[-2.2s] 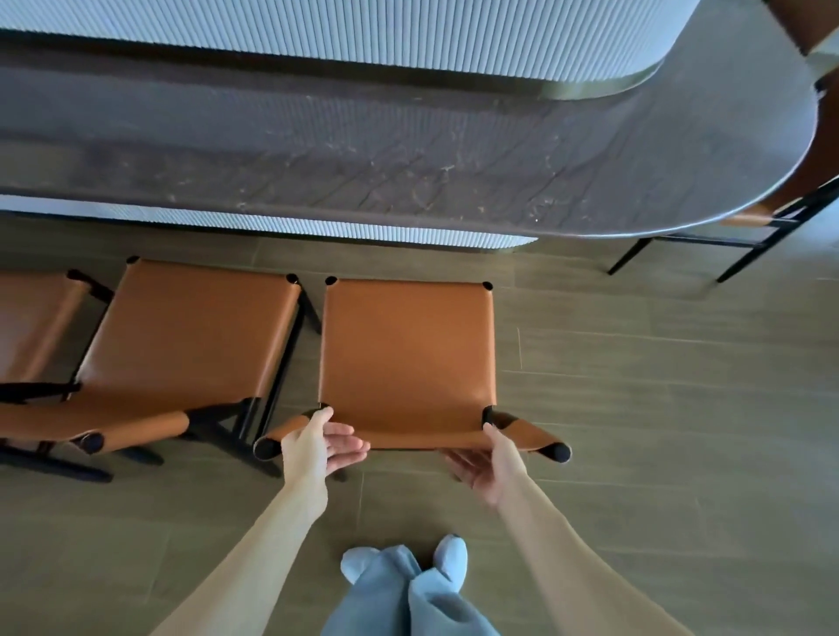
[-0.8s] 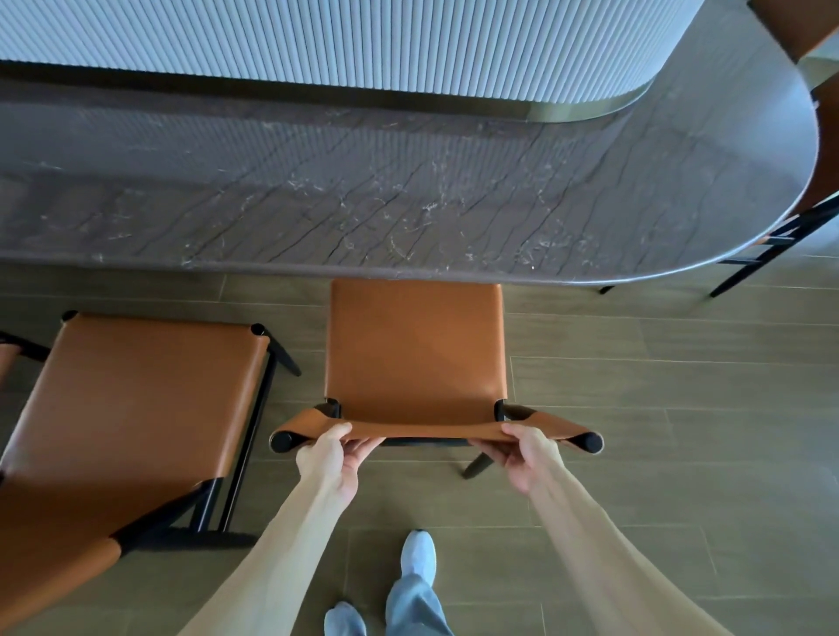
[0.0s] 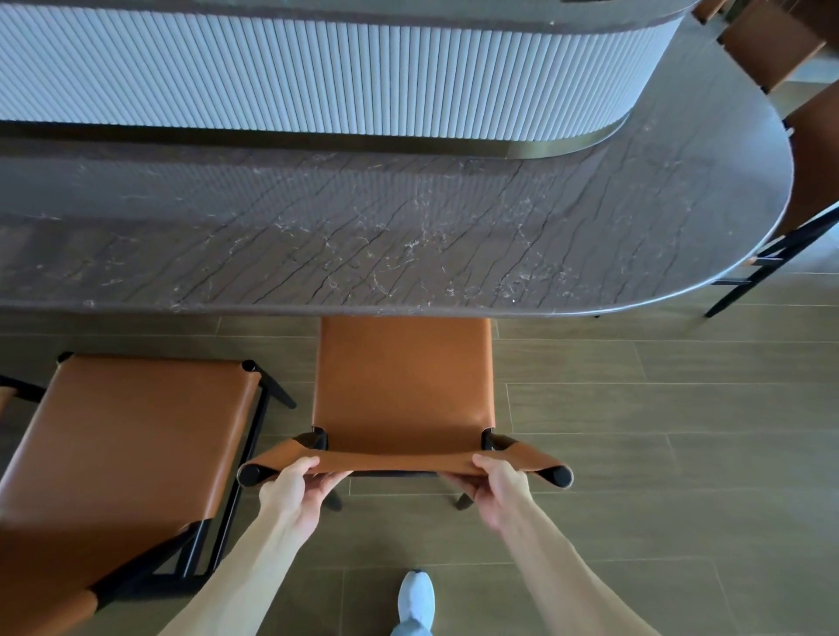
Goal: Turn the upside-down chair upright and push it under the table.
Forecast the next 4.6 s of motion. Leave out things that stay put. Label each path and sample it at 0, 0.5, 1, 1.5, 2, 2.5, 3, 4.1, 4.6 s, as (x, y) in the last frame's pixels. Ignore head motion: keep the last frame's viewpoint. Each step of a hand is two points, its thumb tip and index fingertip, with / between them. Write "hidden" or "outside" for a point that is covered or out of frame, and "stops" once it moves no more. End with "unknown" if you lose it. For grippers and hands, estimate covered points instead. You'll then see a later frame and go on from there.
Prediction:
tan leather chair with black frame: (405, 387) (408, 375) (410, 349) stops
tan leather chair with black frame: (125, 459) (125, 459) (125, 459) (125, 459) (125, 459) (125, 459) (125, 459) (147, 413) (165, 384)
left hand: (321, 464)/(311, 455) (316, 446)/(323, 450) outside unknown
right hand: (468, 465)/(472, 458) (474, 434)/(469, 444) (129, 481)/(110, 499) unknown

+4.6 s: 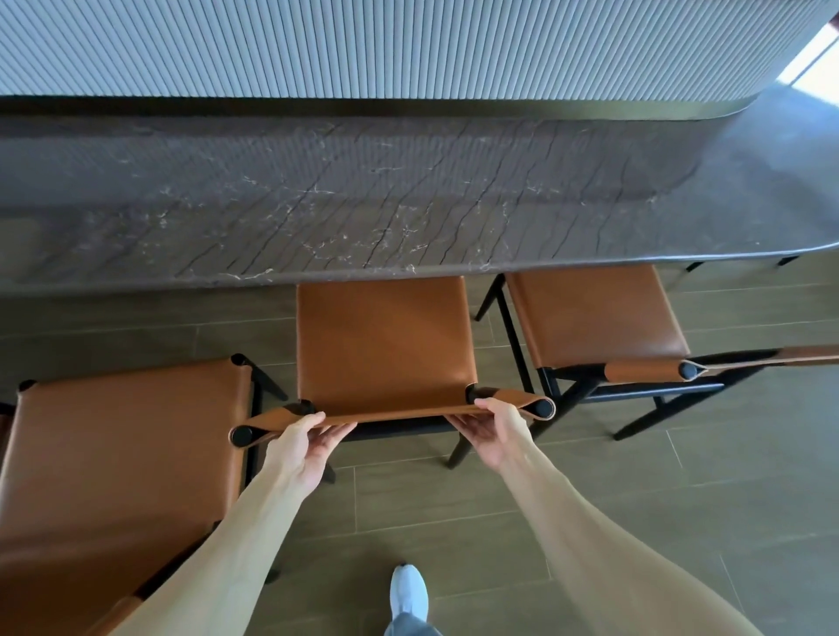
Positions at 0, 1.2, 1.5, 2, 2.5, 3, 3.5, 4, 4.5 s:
tan leather chair with black frame: (387, 351) (397, 335) stops
tan leather chair with black frame: (125, 479) (125, 479) (125, 479) (125, 479) (125, 479) (125, 474) (141, 418) (155, 375) (159, 368)

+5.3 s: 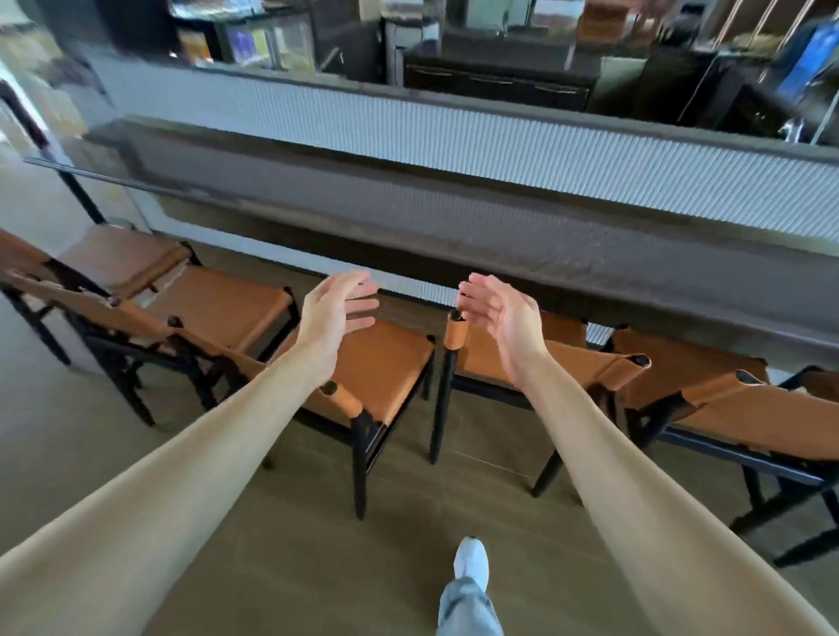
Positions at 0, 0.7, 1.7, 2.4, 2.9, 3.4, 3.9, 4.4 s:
tan leather chair with black frame: (361, 370) (361, 370) (339, 370) (365, 330) (372, 317) (365, 322) (375, 317) (375, 317)
left hand: (361, 273)/(370, 274) (182, 241)/(194, 239) (215, 332)/(218, 343) (276, 294)/(276, 289) (285, 280)/(289, 277) (272, 285)/(276, 285) (262, 270)/(266, 274) (54, 157)/(71, 164)
right hand: (486, 282)/(467, 282) (299, 247)/(292, 247) (289, 376)/(306, 376) (346, 315)/(356, 313) (355, 301)/(363, 301) (344, 304)/(353, 302) (324, 285)/(321, 300) (118, 164)/(113, 166)

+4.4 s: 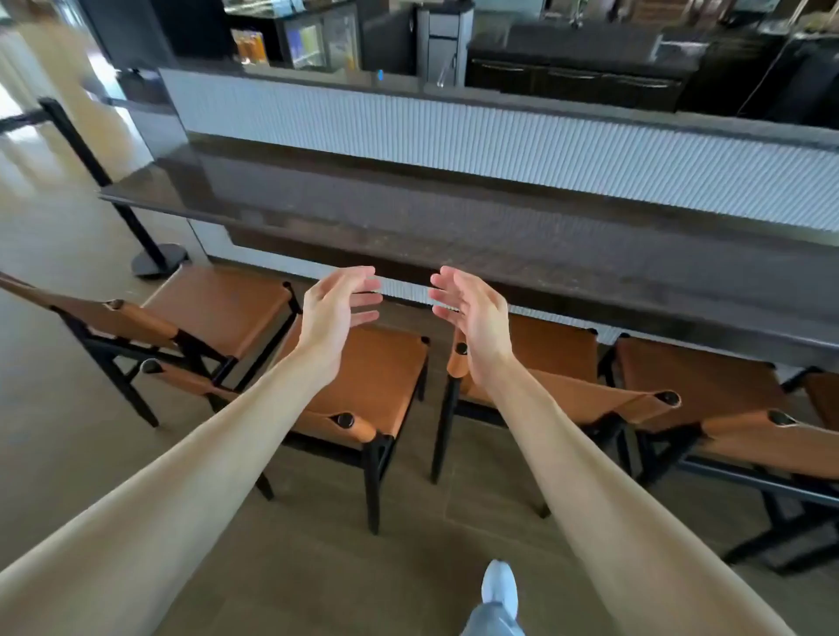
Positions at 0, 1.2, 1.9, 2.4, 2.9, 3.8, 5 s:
tan leather chair with black frame: (357, 383) (357, 383) (331, 381) (349, 338) (354, 324) stops
left hand: (366, 271)/(377, 275) (200, 374)/(207, 381) (208, 381)/(215, 378) (247, 321)/(250, 316) (258, 305)/(259, 298) (220, 237)/(232, 245) outside
right hand: (454, 275)/(438, 275) (271, 386)/(266, 387) (301, 414)/(320, 406) (330, 345)/(346, 347) (337, 329)/(349, 329) (271, 256)/(264, 266) outside

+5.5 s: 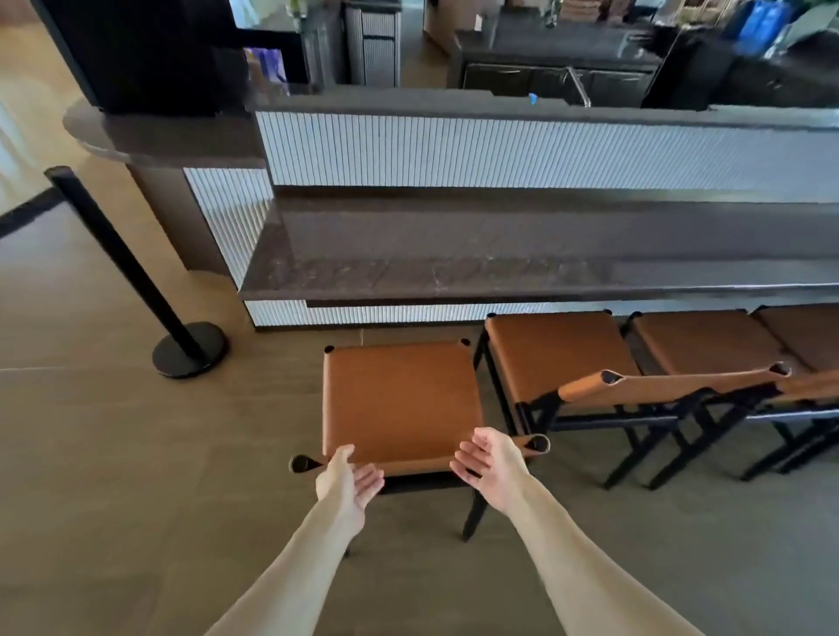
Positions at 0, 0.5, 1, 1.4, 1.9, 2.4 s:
tan leather chair with black frame: (401, 404) (404, 415) (403, 373) (405, 353) (405, 347) (411, 340)
left hand: (359, 449)/(362, 463) (365, 465)/(362, 462) (365, 408)/(363, 405) (367, 387)/(365, 383) (366, 392)/(361, 390) (360, 388)/(363, 391)
right hand: (472, 435)/(466, 443) (479, 448)/(477, 441) (467, 403)/(468, 392) (463, 383)/(464, 373) (467, 386)/(461, 381) (479, 378)/(473, 384)

